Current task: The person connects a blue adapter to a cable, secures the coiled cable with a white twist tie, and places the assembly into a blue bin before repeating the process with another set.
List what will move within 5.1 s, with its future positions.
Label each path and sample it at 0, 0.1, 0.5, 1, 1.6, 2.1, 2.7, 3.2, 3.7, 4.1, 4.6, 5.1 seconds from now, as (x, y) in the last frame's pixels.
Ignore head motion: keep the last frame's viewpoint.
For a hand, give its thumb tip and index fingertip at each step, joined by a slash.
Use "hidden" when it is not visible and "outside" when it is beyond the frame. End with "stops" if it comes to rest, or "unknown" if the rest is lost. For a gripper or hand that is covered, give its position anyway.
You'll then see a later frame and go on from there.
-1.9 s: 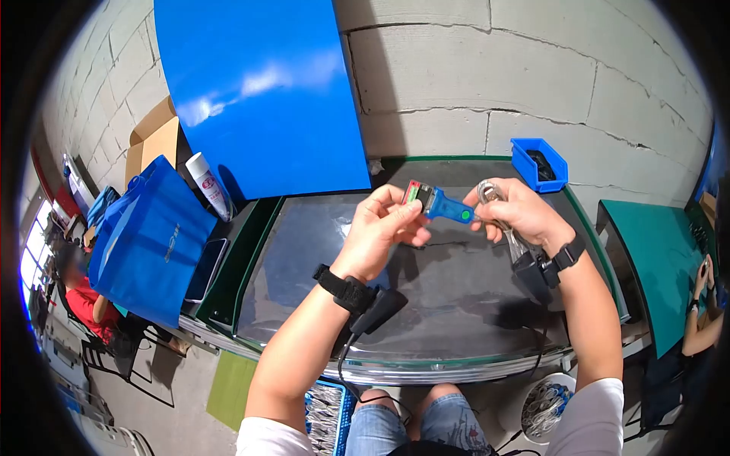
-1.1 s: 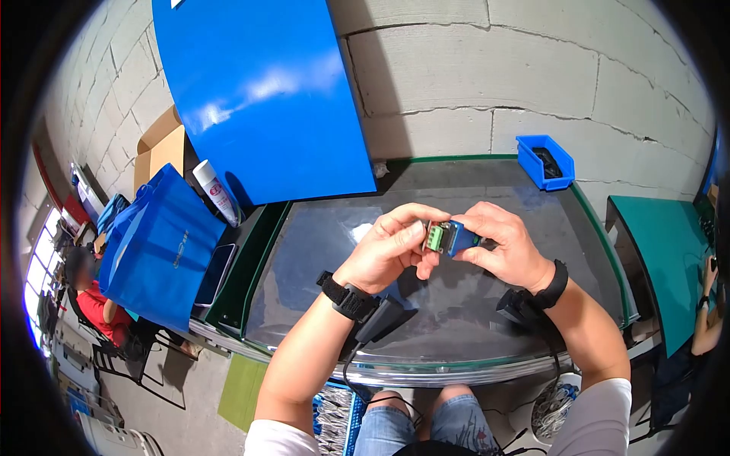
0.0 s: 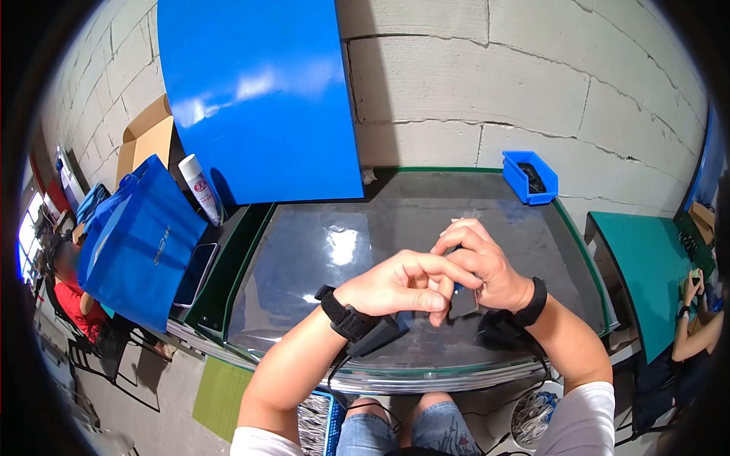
silver USB cable with blue serial connector: (460, 287) (471, 259) (467, 252) (464, 270) (460, 250) (449, 248) (473, 237) (472, 261) (462, 263) (460, 260) stops
green and red terminal block adapter: (452, 270) (454, 273) (445, 245) (447, 270) (435, 238) (426, 235) (400, 214) (440, 264) (436, 252) (433, 248) stops
left hand: (445, 302)/(472, 280) (444, 291)/(460, 249) (447, 263)/(450, 226) (447, 300)/(464, 252) (444, 251)/(446, 226) (430, 237)/(431, 221) (389, 204)/(403, 190) (433, 258)/(447, 244) (429, 251)/(437, 229) (434, 255)/(435, 229) (438, 254)/(436, 232) (441, 254)/(437, 234)
right hand: (454, 278)/(447, 267) (465, 265)/(452, 246) (466, 265)/(466, 238) (450, 280)/(448, 259) (450, 263)/(459, 238) (447, 260)/(453, 240) (458, 250)/(466, 230) (449, 278)/(462, 253) (452, 278)/(457, 252) (452, 271)/(457, 247) stops

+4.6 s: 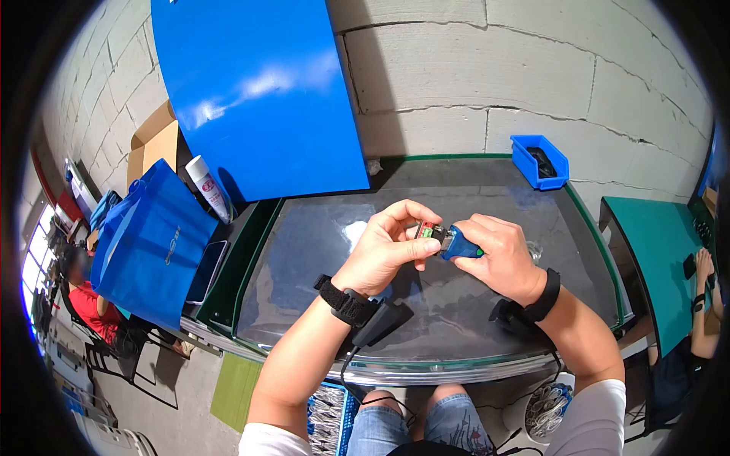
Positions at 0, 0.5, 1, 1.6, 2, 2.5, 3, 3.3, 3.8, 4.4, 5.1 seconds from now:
silver USB cable with blue serial connector: (462, 245) (461, 245) (461, 245) (470, 232) (471, 229) (472, 242) (462, 240) (447, 243) (432, 225) (435, 230) (433, 232)
green and red terminal block adapter: (432, 235) (435, 234) (433, 232) (405, 201) (404, 194) (395, 201) (377, 189) (381, 172) (369, 153) (349, 190) (343, 199)
white twist tie: hidden hidden hidden hidden hidden hidden (462, 266) (445, 261) (437, 241) (446, 242) (442, 243)
left hand: (438, 243)/(435, 220) (441, 243)/(437, 222) (445, 247)/(444, 217) (412, 215)/(414, 184) (411, 210)/(416, 183) (411, 209)/(427, 209) (427, 229)/(431, 203) (428, 217)/(430, 190) (434, 230)/(426, 186) (442, 241)/(439, 213) (434, 233)/(434, 217)
right hand: (458, 259)/(458, 233) (457, 260)/(456, 234) (448, 259)/(456, 237) (462, 251)/(464, 213) (462, 246)/(461, 213) (459, 258)/(454, 218) (459, 246)/(448, 207) (455, 242)/(453, 198) (459, 236)/(471, 215) (455, 243)/(457, 236) (455, 248)/(455, 240)

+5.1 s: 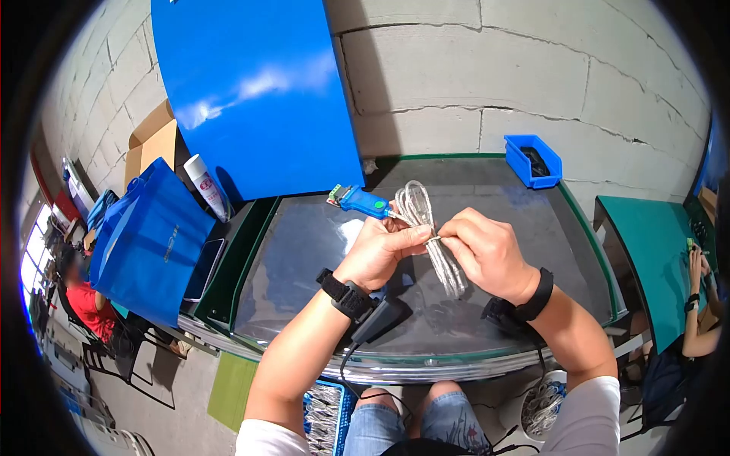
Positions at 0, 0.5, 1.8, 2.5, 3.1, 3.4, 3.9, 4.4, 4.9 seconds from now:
silver USB cable with blue serial connector: (425, 228) (420, 224) (434, 235) (430, 233) (412, 213) (427, 223) (456, 240) (473, 231) (468, 242)
green and red terminal block adapter: (339, 196) (330, 199) (332, 205) (350, 188) (312, 197) (333, 187) (377, 199) (338, 148) (379, 140)
white twist tie: (435, 238) (433, 236) (444, 249) (441, 247) (465, 231) (472, 251) hidden hidden hidden
left hand: (427, 229)/(427, 214) (423, 228)/(422, 209) (439, 247)/(438, 217) (431, 236)/(431, 226) (408, 212)/(408, 194) (430, 231)/(421, 194) (447, 258)/(442, 206) (381, 187)/(404, 189) (406, 202)/(422, 208)
right hand: (447, 243)/(447, 235) (448, 243)/(449, 232) (455, 247)/(458, 255) (454, 248)/(454, 243) (474, 228)/(476, 229) (467, 212)/(469, 203) (440, 247)/(431, 243) (485, 192)/(477, 194) (455, 241)/(455, 227)

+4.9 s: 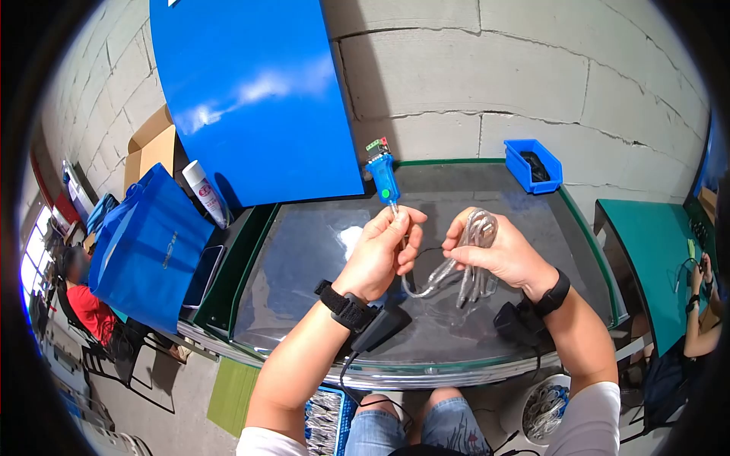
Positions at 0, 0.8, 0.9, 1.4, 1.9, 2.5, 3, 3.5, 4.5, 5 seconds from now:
silver USB cable with blue serial connector: (468, 251) (464, 252) (463, 249) (454, 248) (456, 234) (454, 240) (452, 242) (422, 248) (418, 240) (407, 239)
green and red terminal block adapter: (378, 148) (425, 157) (425, 156) (440, 171) (450, 183) (450, 164) (451, 180) (427, 178) hidden hidden
left hand: (405, 211)/(422, 217) (442, 255)/(434, 240) (443, 261)/(432, 243) (450, 272)/(434, 249) (440, 253)/(434, 245) (432, 240)/(434, 232) (428, 237)/(432, 229) (413, 219)/(425, 222) (414, 215)/(434, 232) (390, 209)/(418, 214)
right hand: (455, 250)/(455, 236) (467, 263)/(453, 240) (464, 256)/(454, 233) (447, 252)/(446, 233) (460, 236)/(464, 227) (472, 218)/(463, 217) (470, 223)/(464, 219) (456, 231)/(462, 237) (463, 223)/(457, 228) (485, 195)/(479, 205)

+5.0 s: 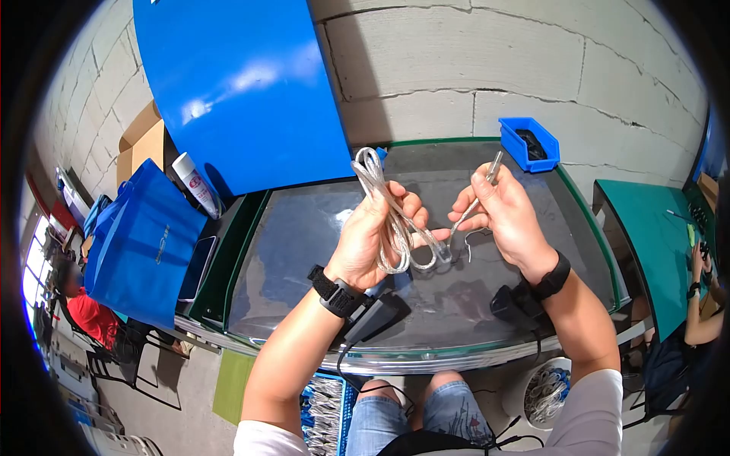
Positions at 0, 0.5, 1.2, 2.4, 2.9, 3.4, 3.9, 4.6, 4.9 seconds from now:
silver USB cable with blue serial connector: (397, 219) (384, 221) (399, 220) (420, 216) (443, 230) (450, 236) (450, 228) (436, 217) (404, 205)
green and red terminal block adapter: hidden hidden hidden (446, 161) (434, 130) (496, 142) (513, 154) (497, 153) (427, 136)
left hand: (377, 188)/(407, 192) (381, 188)/(397, 185) (408, 201)/(416, 201) (442, 233)/(448, 229) (460, 250)/(467, 250) (454, 265)/(465, 264) (456, 250)/(456, 258) (438, 220)/(447, 242) (411, 205)/(419, 220)
right hand: (478, 171)/(473, 182) (476, 190)/(469, 169) (453, 214)/(453, 194) (452, 202)/(446, 189) (445, 203)/(446, 169) (451, 218)/(442, 191) (448, 205)/(452, 192) (452, 198)/(449, 200) (484, 225)/(477, 219)

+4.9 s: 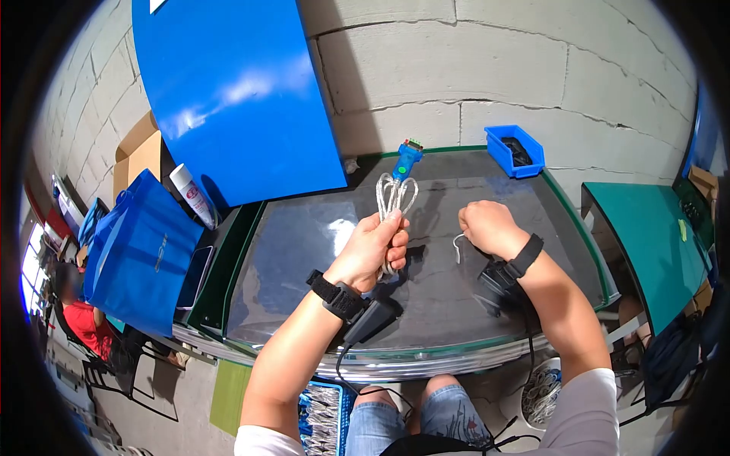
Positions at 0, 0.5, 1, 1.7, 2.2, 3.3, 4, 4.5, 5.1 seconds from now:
silver USB cable with blue serial connector: (392, 212) (420, 229) (416, 238) (404, 210) (430, 227) (401, 212) (410, 208) (399, 212) (405, 207)
green and red terminal block adapter: (413, 147) (445, 166) (477, 186) (443, 144) (496, 168) (421, 138) (438, 134) (418, 151) (397, 130)
white twist tie: (456, 242) (442, 201) (406, 219) (399, 224) (412, 240) (400, 221) (414, 225) (399, 227) (404, 217)
left hand: (400, 211)/(407, 225) (429, 236)/(430, 250) (434, 242)/(430, 257) (395, 201)/(414, 231) (413, 214)/(421, 257) (396, 203)/(407, 222) (407, 209)/(416, 221) (402, 211)/(411, 225) (402, 206)/(413, 208)
right hand: (470, 230)/(464, 224) (446, 197)/(448, 194) (428, 218)/(428, 215) (420, 232)/(422, 226) (433, 239)/(416, 228) (420, 228)/(420, 219) (428, 227)/(430, 227) (418, 230)/(417, 217) (425, 219)/(425, 215)

